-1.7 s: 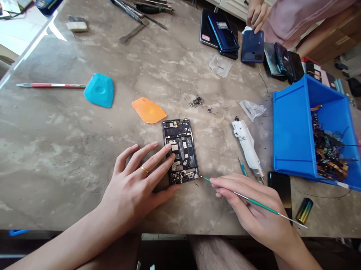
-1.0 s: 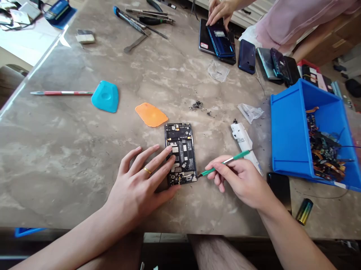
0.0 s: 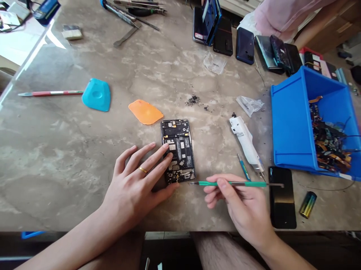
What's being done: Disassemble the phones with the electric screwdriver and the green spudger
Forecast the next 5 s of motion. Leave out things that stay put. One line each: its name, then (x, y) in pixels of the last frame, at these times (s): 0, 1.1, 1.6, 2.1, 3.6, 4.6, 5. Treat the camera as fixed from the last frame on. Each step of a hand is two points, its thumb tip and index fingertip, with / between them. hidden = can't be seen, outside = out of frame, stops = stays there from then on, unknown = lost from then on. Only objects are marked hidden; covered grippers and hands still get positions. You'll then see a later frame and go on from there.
opened black phone frame: (178, 151) (178, 151) (178, 151) (178, 152) (164, 154) stops
green spudger: (237, 184) (215, 171) (239, 174) (276, 180) (229, 206) (212, 205) (213, 198)
left hand: (174, 177)/(172, 157) (174, 178)/(172, 158) (174, 178)/(172, 158) (172, 178)/(172, 158) (170, 181)/(175, 166) (172, 181)/(179, 169) (171, 181)/(178, 167)
right hand: (220, 180)/(209, 180) (198, 172)/(195, 177) unknown

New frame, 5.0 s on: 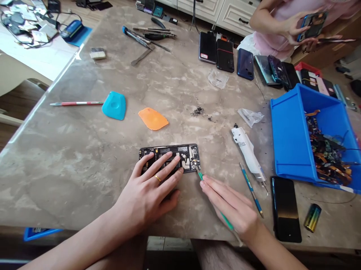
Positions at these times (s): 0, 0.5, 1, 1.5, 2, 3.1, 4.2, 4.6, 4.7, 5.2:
green spudger: (217, 204) (216, 204) (224, 204) (228, 194) (220, 204) (220, 191) hidden hidden (266, 188) (231, 180)
right hand: (215, 197)/(202, 186) (213, 196)/(201, 185) (212, 185)/(201, 180) (211, 180)/(204, 176) (210, 185)/(198, 179) (206, 173)/(196, 174) unknown

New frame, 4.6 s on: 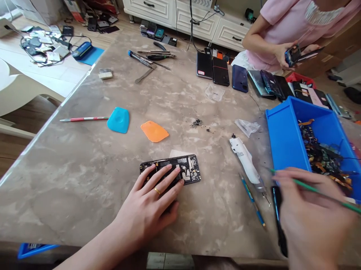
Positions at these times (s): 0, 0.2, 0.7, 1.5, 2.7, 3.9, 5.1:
opened black phone frame: (170, 171) (170, 171) (170, 171) (170, 172) (168, 168) (173, 193) (179, 196)
green spudger: hidden (265, 200) (231, 192) (228, 184) outside (219, 215) (221, 185)
left hand: (176, 198)/(185, 184) (177, 198)/(185, 183) (177, 198)/(185, 184) (176, 198)/(185, 184) (173, 195)/(184, 181) (165, 213)/(174, 211) (174, 252)/(189, 212)

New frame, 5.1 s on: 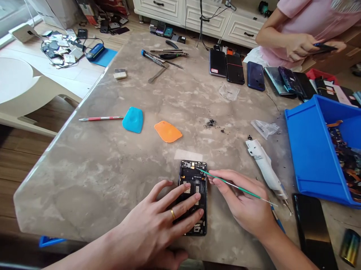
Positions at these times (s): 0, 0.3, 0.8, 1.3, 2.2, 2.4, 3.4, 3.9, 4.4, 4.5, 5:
green spudger: (243, 190) (239, 188) (239, 183) (237, 179) (229, 170) (226, 160) hidden hidden (313, 218) (281, 212) (231, 184)
left hand: (190, 256)/(205, 215) (190, 255)/(203, 213) (189, 256)/(202, 215) (190, 254)/(203, 214) (188, 253)/(202, 213) (187, 253)/(202, 214) (189, 250)/(201, 215) (191, 243)/(201, 214) (191, 239)/(203, 215) stops
right hand: (216, 180)/(210, 177) (214, 180)/(208, 177) (217, 176)/(211, 171) (217, 170)/(211, 170) (206, 164)/(203, 165) (196, 165)/(194, 166) unknown

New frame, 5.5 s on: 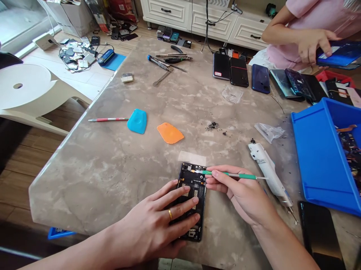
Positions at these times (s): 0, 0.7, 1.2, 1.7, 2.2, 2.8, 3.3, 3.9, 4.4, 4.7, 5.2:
opened black phone frame: (190, 200) (190, 199) (190, 198) (190, 198) (189, 197) (189, 197) (189, 197) (189, 198) (187, 199) (178, 203) (175, 204)
green spudger: (230, 175) (231, 177) (232, 176) (230, 179) (228, 178) (229, 179) (229, 178) (224, 169) (230, 191) (224, 213) (223, 211)
left hand: (187, 239)/(198, 219) (186, 235)/(199, 218) (184, 234)/(198, 217) (186, 234)/(199, 216) (187, 235)/(198, 214) (187, 235)/(198, 214) (186, 235)/(199, 215) (186, 237)/(198, 217) (181, 233)/(194, 220) (163, 239)/(180, 223) (159, 238)/(174, 225)
right hand: (212, 170)/(209, 169) (210, 171)/(205, 173) (208, 172)/(203, 172) (205, 172)/(202, 171) (206, 167)/(201, 169) (207, 168)/(202, 170) (207, 169)/(203, 170) (208, 165)/(206, 168) (207, 183)/(200, 178) (207, 195)/(195, 190) (202, 192)/(188, 187)

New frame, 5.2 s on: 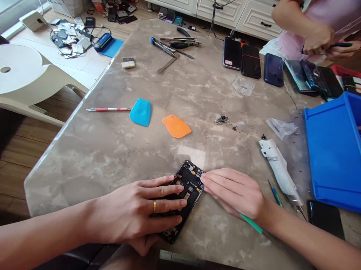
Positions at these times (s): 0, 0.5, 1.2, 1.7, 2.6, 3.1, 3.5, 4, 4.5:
opened black phone frame: (181, 200) (181, 201) (182, 200) (182, 201) (182, 201) (181, 201) (181, 202) (183, 196) (203, 192)
green spudger: (237, 211) (242, 205) (240, 187) (239, 186) (186, 150) (163, 154) (164, 154) (257, 161) (270, 192)
left hand: (166, 235)/(182, 222) (166, 239)/(182, 221) (166, 245)/(182, 221) (165, 244)/(181, 220) (162, 247)/(180, 220) (163, 240)/(182, 218) (160, 236)/(180, 219) (165, 234)/(182, 219) (204, 233)/(213, 210)
right hand: (211, 189)/(197, 184) (210, 187)/(199, 180) (207, 176)/(202, 178) (202, 181)/(200, 179) (188, 170)/(190, 173) (188, 170)/(179, 169) (190, 169)/(181, 169) (227, 163)/(220, 170) (244, 173)/(236, 170)

